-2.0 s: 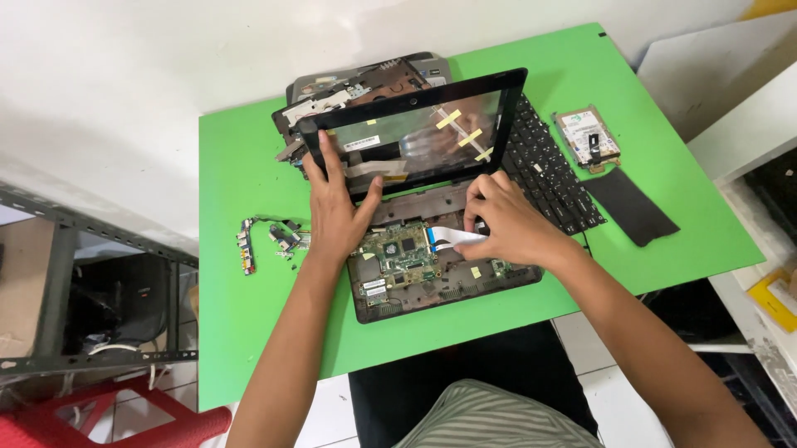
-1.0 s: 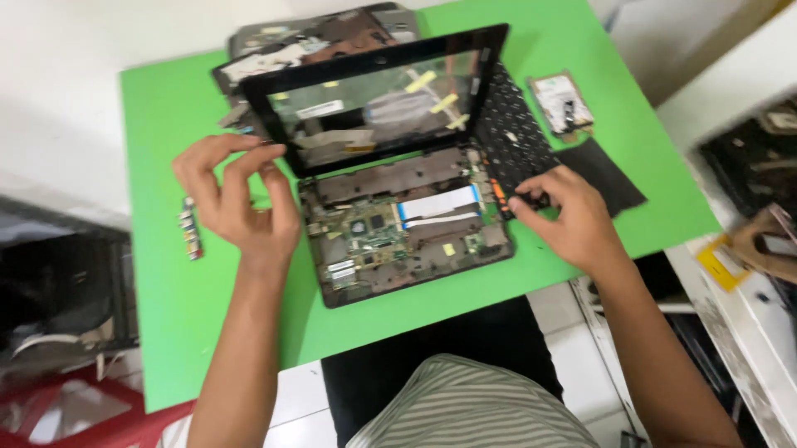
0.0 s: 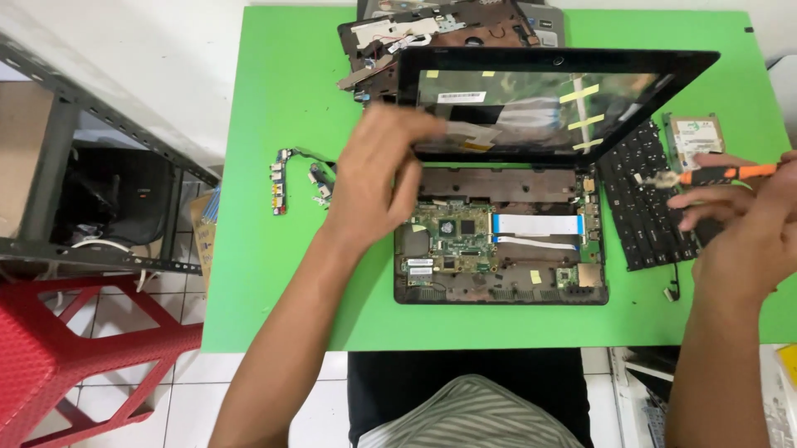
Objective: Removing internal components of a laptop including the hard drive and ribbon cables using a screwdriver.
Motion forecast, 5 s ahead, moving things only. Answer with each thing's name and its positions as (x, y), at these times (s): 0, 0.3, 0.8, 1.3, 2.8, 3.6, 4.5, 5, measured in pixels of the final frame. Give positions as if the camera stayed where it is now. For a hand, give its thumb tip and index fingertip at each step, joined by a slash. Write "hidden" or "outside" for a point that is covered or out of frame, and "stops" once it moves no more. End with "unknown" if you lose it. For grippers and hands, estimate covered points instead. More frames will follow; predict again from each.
orange and black screwdriver: (720, 174) (601, 154) (543, 167) (529, 184) (526, 169) (509, 181) (517, 172) (515, 169)
left hand: (400, 155)/(442, 137) (446, 180)/(469, 179) (455, 170)/(477, 173) (454, 172)/(477, 178) (507, 206)/(514, 193) (502, 210)/(498, 197) (513, 207)/(506, 185) (514, 207)/(504, 180)
right hand: (785, 165)/(715, 179) (598, 148)/(578, 152) (529, 169)/(525, 170) (506, 189)/(506, 188) (511, 169)/(513, 135) (517, 169)/(520, 158) (514, 176)/(512, 142) (518, 165)/(530, 146)

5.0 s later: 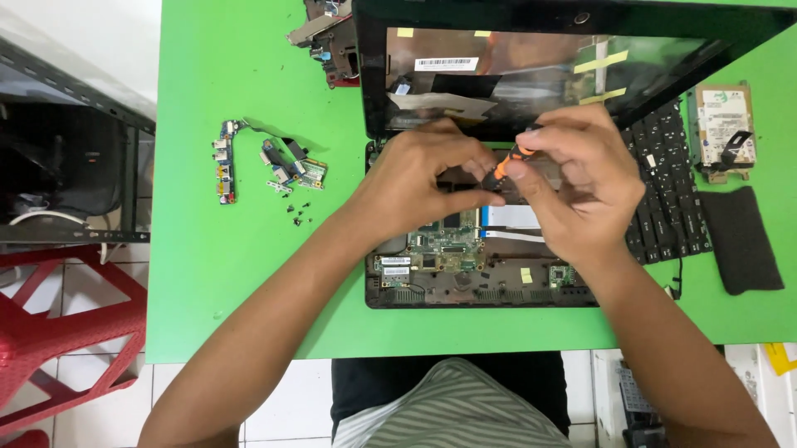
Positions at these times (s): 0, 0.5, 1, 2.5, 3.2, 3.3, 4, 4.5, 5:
orange and black screwdriver: (507, 167) (517, 163) (522, 160) (568, 157) (564, 152) (567, 152) (553, 163) (534, 209) (490, 236)
left hand: (503, 207)/(493, 174) (493, 199)/(493, 176) (480, 190)/(493, 178) (336, 277)/(348, 261) (361, 267)/(360, 244) (363, 261)/(360, 241) (322, 264)/(322, 258) (350, 246)/(352, 237) (436, 241)/(459, 241)
right hand: (511, 159)/(528, 137) (526, 158)/(543, 127) (531, 154)/(552, 109) (594, 131)/(625, 99) (589, 129)/(622, 93) (591, 129)/(622, 94) (573, 140)/(592, 105) (539, 199)/(547, 161) (498, 231)/(502, 195)

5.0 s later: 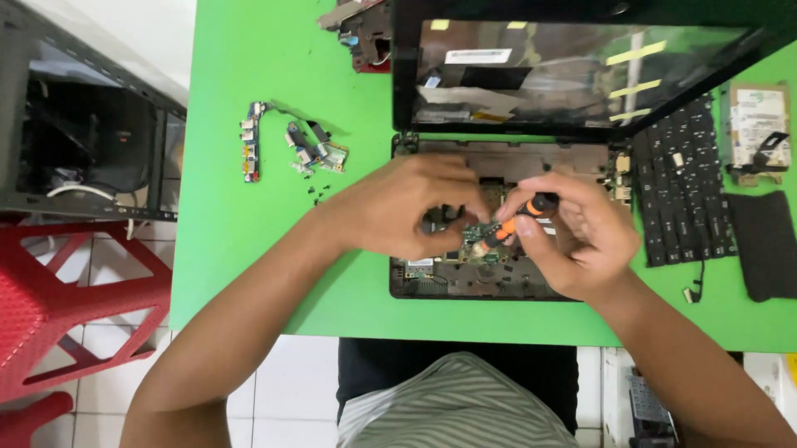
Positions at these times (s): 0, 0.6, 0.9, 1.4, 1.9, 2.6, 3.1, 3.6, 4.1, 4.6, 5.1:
orange and black screwdriver: (512, 224) (501, 230) (501, 231) (498, 252) (492, 257) (490, 256) (499, 251) (505, 250) (483, 235) (488, 245) (500, 243)
left hand: (456, 228)/(480, 228) (467, 248)/(484, 238) (473, 255)/(485, 244) (471, 266)/(486, 255) (470, 268)/(486, 256) (484, 283)/(486, 252) (485, 271)/(485, 240) (494, 282)/(478, 244) (490, 282)/(474, 244) (478, 279)/(458, 243) (483, 283)/(487, 251)
right hand: (520, 219)/(526, 184) (508, 225)/(511, 190) (506, 226)/(510, 192) (498, 249)/(495, 228) (491, 259)/(490, 229) (494, 254)/(515, 252) (502, 270)/(521, 255) (479, 248)/(504, 236) (476, 243)/(474, 227) (470, 254)/(485, 234) (477, 254)/(505, 230)

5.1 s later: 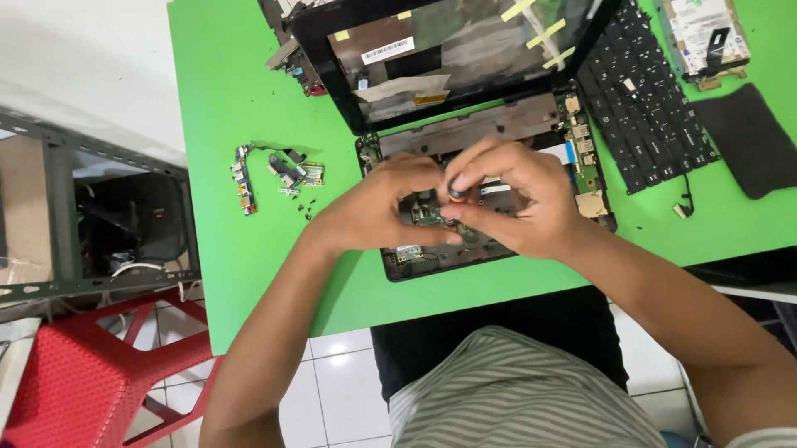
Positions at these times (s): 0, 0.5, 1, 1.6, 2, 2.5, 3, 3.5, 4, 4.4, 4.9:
orange and black screwdriver: (457, 199) (452, 196) (452, 198) (463, 181) (505, 141) (512, 129) (510, 126) (508, 177) (494, 185) stops
left hand: (462, 242)/(457, 213) (468, 243)/(472, 216) (451, 232)/(467, 212) (452, 218)/(457, 193) (452, 213)/(451, 193) (357, 243)/(360, 239) (331, 254)/(338, 234) (444, 230)/(443, 210) (494, 224)/(509, 198) (491, 219)/(503, 202) (490, 219)/(504, 205)
right hand: (440, 215)/(457, 186) (444, 209)/(452, 183) (450, 201)/(450, 176) (457, 189)/(470, 154) (515, 123)/(545, 91) (526, 104)/(559, 78) (524, 100)/(554, 77) (510, 156)/(503, 134) (486, 182)/(478, 164) stops

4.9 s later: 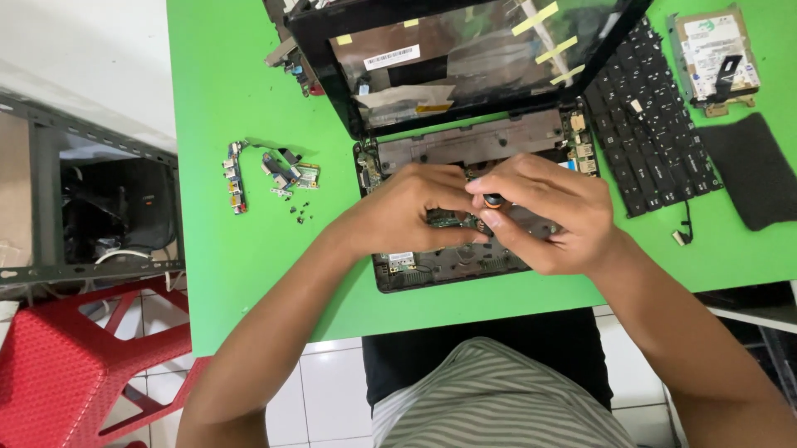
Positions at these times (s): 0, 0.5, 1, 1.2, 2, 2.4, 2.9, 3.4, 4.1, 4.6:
left hand: (483, 239)/(499, 226) (486, 244)/(485, 226) (499, 247)/(498, 227) (496, 244)/(493, 226) (495, 246)/(505, 230) (495, 240)/(511, 216) (492, 243)/(507, 216) (482, 238)/(506, 209) (489, 241)/(502, 218) (489, 236)/(492, 220)
right hand: (483, 206)/(473, 188) (480, 220)/(471, 179) (489, 214)/(485, 195) (485, 213)/(460, 193) (485, 211)/(486, 172) (488, 197)/(492, 153) (487, 202)/(484, 168) (485, 211)/(474, 179) (486, 220)/(488, 199) (473, 227)/(480, 198)

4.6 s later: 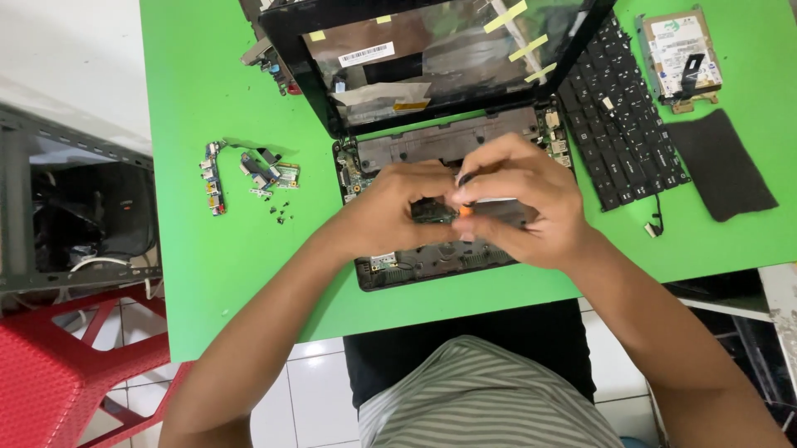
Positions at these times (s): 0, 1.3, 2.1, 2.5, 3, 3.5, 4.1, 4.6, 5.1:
orange and black screwdriver: (464, 203) (469, 199) (498, 178) (535, 146) (485, 167) (403, 196) (419, 190) (416, 192) (393, 208)
left hand: (469, 231)/(471, 215) (467, 233)/(467, 205) (471, 240)/(484, 190) (401, 232)/(392, 227) (319, 270)/(312, 262) (353, 222)/(357, 205) (399, 221)/(403, 210) (388, 225)/(395, 215) (383, 232)/(395, 218)
right hand: (452, 222)/(458, 192) (460, 213)/(466, 182) (505, 158)/(534, 132) (572, 111)/(601, 100) (496, 135)/(509, 110) (405, 184)/(410, 156) (428, 173)/(436, 149) (425, 177)/(429, 152) (397, 198)/(396, 168)

